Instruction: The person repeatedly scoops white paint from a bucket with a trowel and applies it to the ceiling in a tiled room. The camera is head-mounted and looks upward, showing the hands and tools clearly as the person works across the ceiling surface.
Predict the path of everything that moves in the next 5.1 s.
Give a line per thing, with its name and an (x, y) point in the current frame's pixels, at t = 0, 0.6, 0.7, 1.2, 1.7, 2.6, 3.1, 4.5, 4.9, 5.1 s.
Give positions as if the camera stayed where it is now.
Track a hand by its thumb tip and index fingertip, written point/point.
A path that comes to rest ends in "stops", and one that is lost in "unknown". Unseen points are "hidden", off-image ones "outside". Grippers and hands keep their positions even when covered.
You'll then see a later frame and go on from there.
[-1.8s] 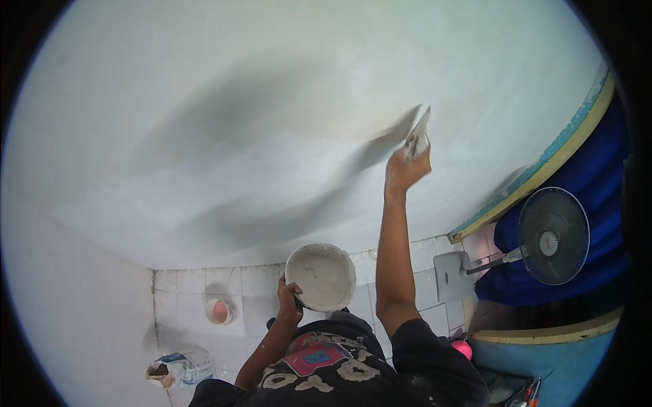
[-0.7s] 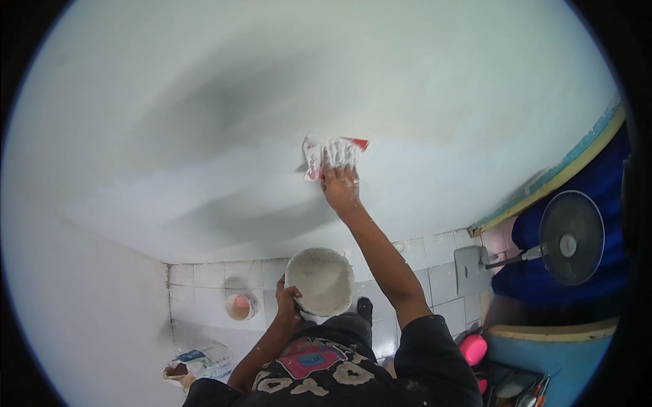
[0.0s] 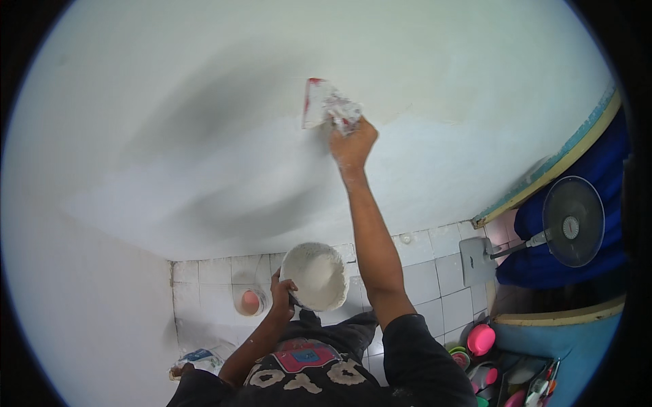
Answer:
red plastic scraper coated in white: (328, 105) (309, 83) (307, 113) (404, 94) (402, 153) (417, 223) (427, 231) (465, 68) (504, 45) (456, 64)
small bucket of white paint: (314, 277) (312, 278) (309, 280) (316, 271) (351, 246) (413, 229) (415, 242) (396, 254) (401, 250) (402, 249)
left hand: (294, 288)/(286, 267) (288, 291)/(285, 268) (285, 293)/(281, 270) (292, 284)/(288, 262) (327, 261)/(323, 242) (398, 247)/(382, 223) (403, 262)/(386, 239) (384, 271)/(367, 252) (388, 264)/(370, 242) (390, 263)/(371, 243)
right hand: (336, 119)/(341, 106) (303, 112)/(299, 77) (301, 138)/(298, 108) (396, 116)/(400, 89) (402, 170)/(401, 147) (426, 240)/(423, 224) (436, 239)/(428, 229) (469, 84)/(470, 76) (506, 60)/(509, 39) (457, 84)/(454, 52)

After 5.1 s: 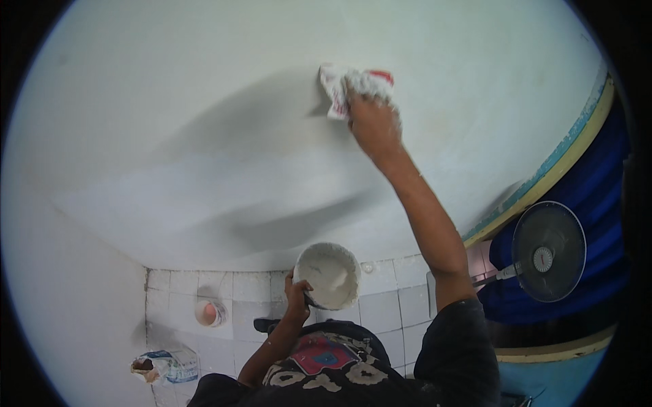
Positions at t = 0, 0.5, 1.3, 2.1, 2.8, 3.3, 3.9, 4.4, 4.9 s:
red plastic scraper coated in white: (354, 89) (369, 79) (333, 260) (333, 251) (338, 69) (322, 52) (445, 36) (323, 89) (392, 2)
small bucket of white paint: (326, 277) (330, 275) (328, 275) (314, 270) (325, 259) (327, 260) (343, 266) (339, 270) (332, 266)
left hand: (309, 288)/(298, 267) (311, 287)/(300, 266) (308, 290)/(303, 269) (291, 283)/(289, 260) (304, 273)/(297, 254) (307, 274)/(298, 253) (323, 275)/(314, 253) (322, 281)/(311, 260) (312, 280)/(303, 260)
right hand: (358, 110)/(347, 77) (379, 102)/(367, 70) (341, 271)/(340, 260) (340, 258)/(336, 248) (332, 103)/(325, 76) (328, 70)/(328, 57) (443, 44)/(446, 36) (330, 111)/(320, 84) (399, 33)/outside

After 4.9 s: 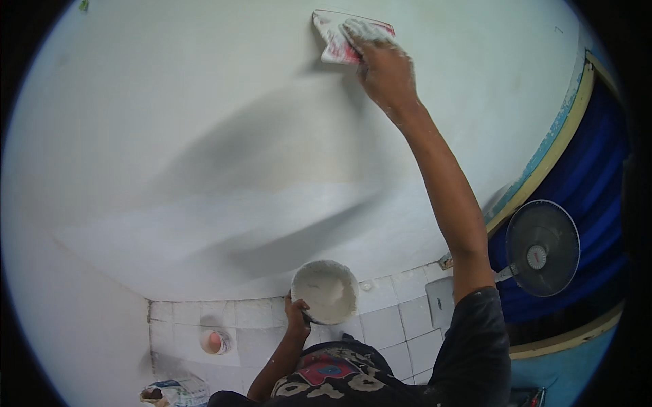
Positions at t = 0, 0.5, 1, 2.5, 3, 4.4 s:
red plastic scraper coated in white: (350, 37) (343, 144) (390, 85) (340, 174) (332, 136) (386, 158)
small bucket of white paint: (324, 292) (324, 295) (327, 294) (332, 296) (331, 301) (322, 330)
left hand: (306, 307)/(296, 288) (306, 308)/(296, 291) (310, 305)/(300, 288) (315, 310)/(302, 293) (319, 316)/(303, 302) (304, 346)/(294, 327)
right hand: (360, 67)/(344, 33) (351, 156)/(345, 138) (393, 99)/(397, 90) (338, 188)/(338, 162) (332, 164)/(332, 132) (370, 165)/(382, 147)

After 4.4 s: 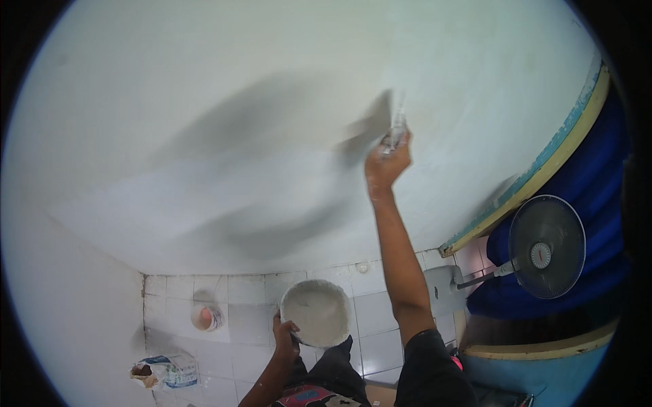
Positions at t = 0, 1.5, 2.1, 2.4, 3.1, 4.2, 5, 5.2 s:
red plastic scraper coated in white: (396, 130) (336, 165) (311, 178) (361, 81) (340, 284) outside outside outside
small bucket of white paint: (315, 313) (323, 320) (324, 309) (332, 309) (330, 303) (295, 279) (314, 272) (319, 271)
left hand: (295, 329)/(286, 308) (308, 340)/(294, 323) (309, 332)/(295, 312) (315, 331)/(301, 310) (312, 321)/(301, 299) (273, 297)/(267, 270) (293, 286)/(285, 265) (299, 284)/(289, 262)
right hand: (379, 137)/(393, 118) (336, 183)/(328, 156) (317, 190)/(306, 173) (363, 110)/(355, 75) (350, 293)/(347, 278) (347, 17)/outside outside outside

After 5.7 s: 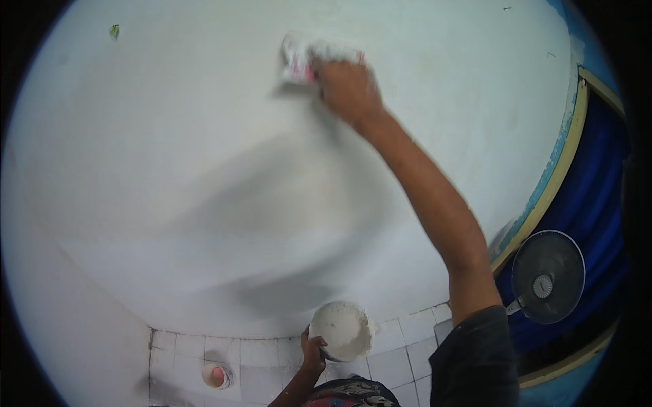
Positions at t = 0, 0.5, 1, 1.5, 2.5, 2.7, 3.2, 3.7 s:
red plastic scraper coated in white: (318, 59) (375, 71) (358, 162) (398, 83) (345, 178) (364, 51) (363, 219) (370, 86)
small bucket of white paint: (340, 331) (339, 331) (345, 331) (348, 331) (353, 333) (355, 330) (356, 328) (352, 324)
left hand: (324, 342)/(313, 324) (323, 344)/(313, 325) (327, 343)/(316, 326) (333, 342)/(321, 325) (337, 342)/(326, 327) (338, 342)/(327, 326) (338, 341)/(327, 326) (334, 338)/(322, 322)
right hand: (330, 89)/(315, 61) (388, 92)/(374, 65) (365, 170)/(354, 144) (406, 94)/(409, 88) (355, 188)/(349, 170) (378, 72)/(373, 61) (362, 230)/(357, 210) (370, 110)/(366, 91)

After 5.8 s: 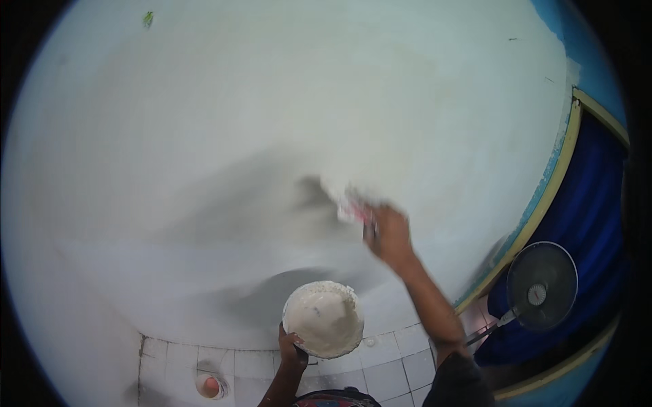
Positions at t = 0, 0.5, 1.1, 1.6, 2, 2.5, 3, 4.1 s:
red plastic scraper coated in white: (352, 203) (366, 95) (363, 24) (430, 19) (339, 82) (393, 24) (409, 51) (399, 129)
small bucket of white paint: (323, 319) (331, 315) (333, 323) (337, 327) (337, 329) (342, 327) (347, 330) (356, 329)
left hand: (299, 339)/(296, 316) (309, 333)/(303, 312) (314, 339)/(306, 317) (317, 342)/(309, 321) (316, 343)/(307, 322) (322, 342)/(314, 322) (328, 343)/(318, 325) (341, 342)/(330, 326)
right hand: (366, 227)/(353, 200) (370, 121)/(360, 88) (368, 20)/(377, 20) (439, 31)/(440, 22) (351, 108)/(337, 82) (406, 48)/(395, 29) (416, 62)/(413, 59) (407, 149)/(397, 127)

